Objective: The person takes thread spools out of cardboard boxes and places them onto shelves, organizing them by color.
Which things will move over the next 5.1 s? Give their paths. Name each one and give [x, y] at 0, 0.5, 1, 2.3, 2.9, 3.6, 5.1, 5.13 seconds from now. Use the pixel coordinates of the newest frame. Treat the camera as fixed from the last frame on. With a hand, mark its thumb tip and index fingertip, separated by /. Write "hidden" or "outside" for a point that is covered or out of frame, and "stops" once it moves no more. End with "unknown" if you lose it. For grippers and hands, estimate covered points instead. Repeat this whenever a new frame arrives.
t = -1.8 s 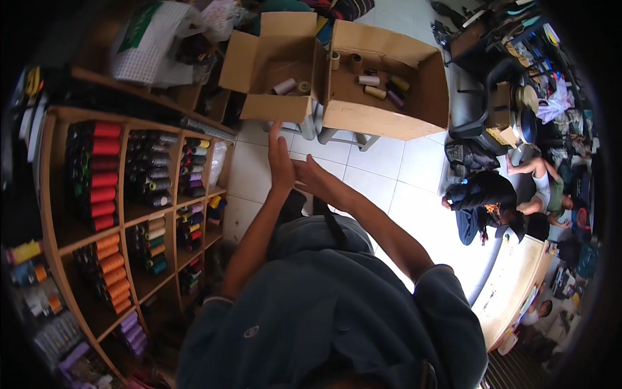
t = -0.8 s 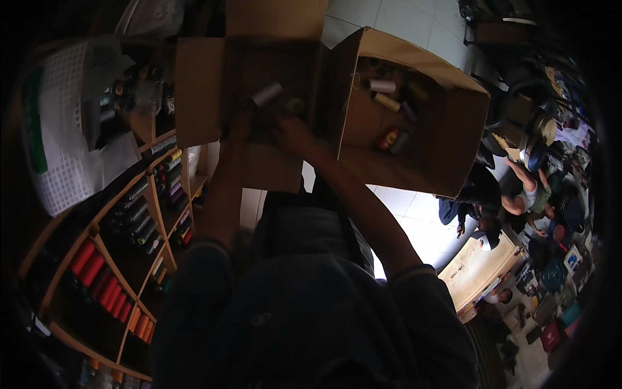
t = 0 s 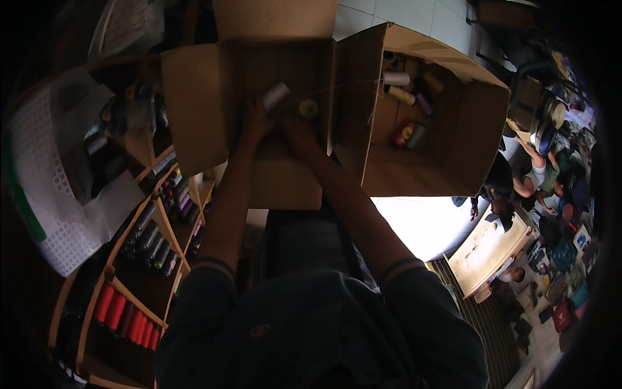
pale lilac thread spool: [275, 95] [271, 94] [265, 104] [261, 158] [264, 311] [304, 335] [225, 326] [223, 325]
grey thread spool with yellow label: hidden hidden hidden [365, 167] [378, 190] [294, 311] [205, 326] [204, 324]
purple thread spool with 88 label: hidden hidden hidden hidden [384, 211] [312, 309] [213, 322] [211, 320]
left hand: [277, 118]/[260, 96] [281, 103]/[269, 86] [276, 105]/[267, 109] [269, 149]/[262, 143] [259, 301]/[257, 287] [301, 327]/[300, 309] [222, 321]/[219, 311] [222, 320]/[219, 310]
right hand: [288, 130]/[283, 121] [292, 130]/[282, 119] [294, 130]/[288, 123] [375, 186]/[380, 150] [390, 193]/[383, 165] [311, 307]/[288, 292] [205, 322]/[195, 323] [205, 321]/[195, 320]

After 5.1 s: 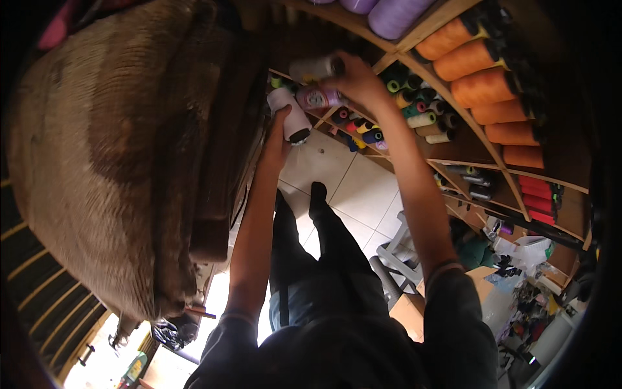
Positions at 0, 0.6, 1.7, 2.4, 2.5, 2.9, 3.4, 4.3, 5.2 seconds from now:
pale lilac thread spool: [290, 115] [289, 83] [293, 89] [289, 76] [286, 74] [314, 84] [328, 51] [339, 28] [335, 38]
grey plastic-wrapped thread spool: hidden [300, 104] hidden [301, 98] [300, 92] [293, 67] [287, 93] [294, 107] [304, 77]
grey thread spool with yellow label: [316, 68] [302, 36] [304, 24] [301, 27] [301, 27] [301, 27] [301, 27] [301, 27] hidden
purple thread spool with 88 label: [319, 97] [321, 45] [320, 28] stops
left hand: [284, 108]/[291, 106] [285, 74]/[293, 75] [292, 86]/[300, 88] [280, 68]/[291, 68] [283, 67]/[294, 68] [310, 78]/[303, 73] [298, 103]/[301, 95] [302, 120]/[304, 112] [295, 72]/[297, 66]
right hand: [321, 77]/[327, 52] [295, 36]/[301, 20] [294, 22]/[301, 12] [297, 57]/[308, 44] [293, 84]/[307, 63] [310, 100]/[321, 75] [318, 60]/[339, 48] [322, 37]/[337, 29] [305, 100]/[310, 80]

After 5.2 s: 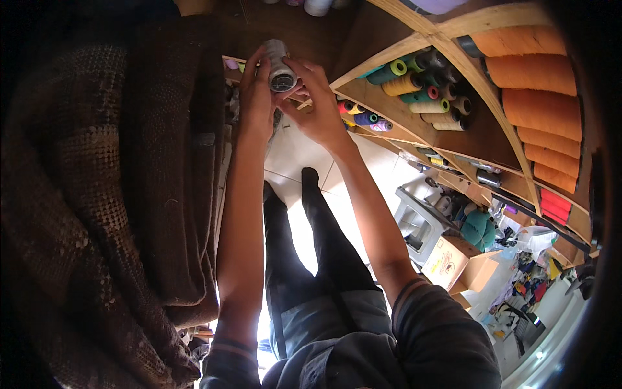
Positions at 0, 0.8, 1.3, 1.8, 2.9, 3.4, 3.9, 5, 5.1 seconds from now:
grey plastic-wrapped thread spool: [278, 66] hidden hidden [338, 10] [346, 10] hidden hidden hidden hidden
left hand: [264, 59]/[266, 49] [276, 105]/[289, 100] [281, 131]/[294, 125] [290, 140]/[303, 132] [282, 168]/[292, 159] [295, 204]/[305, 192] [412, 263]/[410, 235] [457, 283]/[456, 279] [453, 277]/[454, 274]
right hand: [283, 95]/[287, 67] outside outside [311, 29]/[336, 16] [278, 68]/[301, 51] [311, 167]/[319, 150] [406, 310]/[409, 278] [439, 345]/[438, 327] [439, 344]/[439, 326]

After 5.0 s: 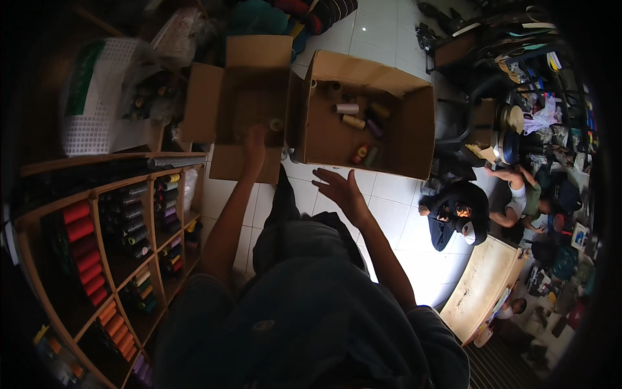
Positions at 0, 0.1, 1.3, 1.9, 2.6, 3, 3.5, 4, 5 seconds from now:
cream plastic-wrapped thread spool: [276, 124] [276, 124] hidden hidden [257, 131] [253, 153] [204, 271] [207, 329] hidden
cream thread spool: [313, 86] [313, 86] hidden [310, 95] [339, 105] [343, 94] [228, 207] [190, 298] [168, 335]
brown thread spool: [334, 89] [334, 89] hidden hidden hidden [350, 117] [250, 231] [208, 302] [180, 333]
left hand: [263, 131]/[264, 125] [264, 128]/[265, 121] [270, 137]/[274, 139] [275, 141]/[274, 140] [258, 138]/[250, 128] [253, 161]/[220, 146] [204, 289]/[185, 276] [209, 337]/[206, 336] [158, 329]/[157, 341]
right hand: [355, 171]/[321, 171] [361, 159]/[327, 158] [316, 101]/[306, 93] [316, 101]/[307, 94] [339, 118]/[340, 101] [349, 104]/[354, 84] [236, 202]/[221, 179] [186, 295]/[172, 286] [171, 333]/[162, 330]

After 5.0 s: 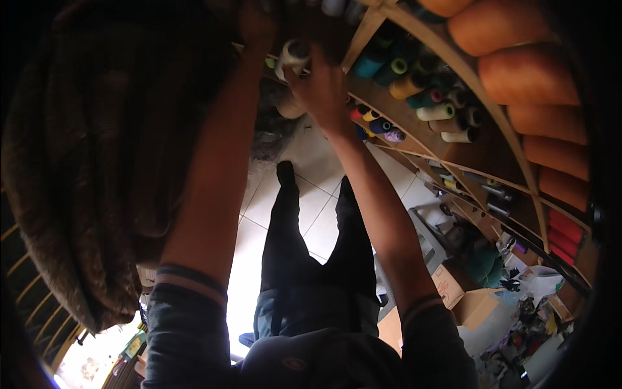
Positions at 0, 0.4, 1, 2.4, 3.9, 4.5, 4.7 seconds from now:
cream thread spool: [293, 59] [282, 21] outside outside hidden hidden hidden
brown thread spool: [291, 104] [278, 61] [305, 33] [304, 4] hidden hidden hidden
left hand: [278, 7]/outside outside outside [294, 31]/[295, 24] [318, 189]/[334, 176] [390, 309]/[392, 307] [402, 335]/[402, 335]
right hand: [293, 69]/[310, 46] [286, 26]/[306, 8] [300, 2]/outside [293, 12]/outside [386, 220]/[402, 211] [380, 346]/[385, 348] [380, 358]/[385, 361]

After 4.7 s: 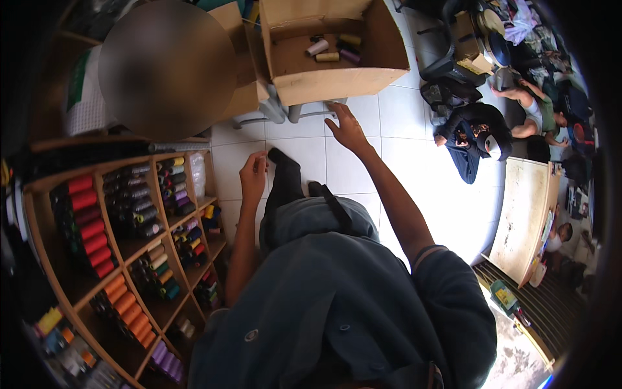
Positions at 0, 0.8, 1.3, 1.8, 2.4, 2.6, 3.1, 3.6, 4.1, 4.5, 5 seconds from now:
pale yellow thread spool: [328, 57] [328, 57] [328, 57] [326, 59] [309, 70] [309, 53] [307, 40] [312, 46] [298, 28] [240, 107] [254, 283]
pale pink thread spool: [318, 48] [318, 48] [318, 48] [314, 51] [294, 69] [296, 54] [295, 37] [312, 50] [311, 24] [253, 94] [256, 275]
red thread spool: hidden [336, 76] [336, 76] [336, 76] [336, 76] [336, 76] [334, 79] [339, 52] [325, 6] [250, 65] [229, 250]
grey-green thread spool: hidden hidden hidden hidden hidden [354, 88] [353, 81] [352, 72] [327, 47] [281, 94] [244, 226]
left hand: [264, 159]/[266, 153] [308, 67]/[309, 67] [313, 64]/[309, 58] [320, 63]/[313, 61] [311, 81]/[297, 85] [312, 64]/[302, 75] [312, 49]/[309, 59] [310, 55]/[315, 65] [293, 44]/[309, 46] [251, 124]/[267, 108] [263, 275]/[264, 254]
right hand: [328, 121]/[332, 104] [348, 74]/[350, 76] [338, 98]/[343, 99] [344, 91]/[345, 83] [335, 87]/[331, 84] [328, 93]/[326, 86] [331, 92]/[331, 81] [341, 72]/[337, 64] [332, 29]/[317, 38] [265, 72]/[255, 86] [221, 205]/[226, 218]

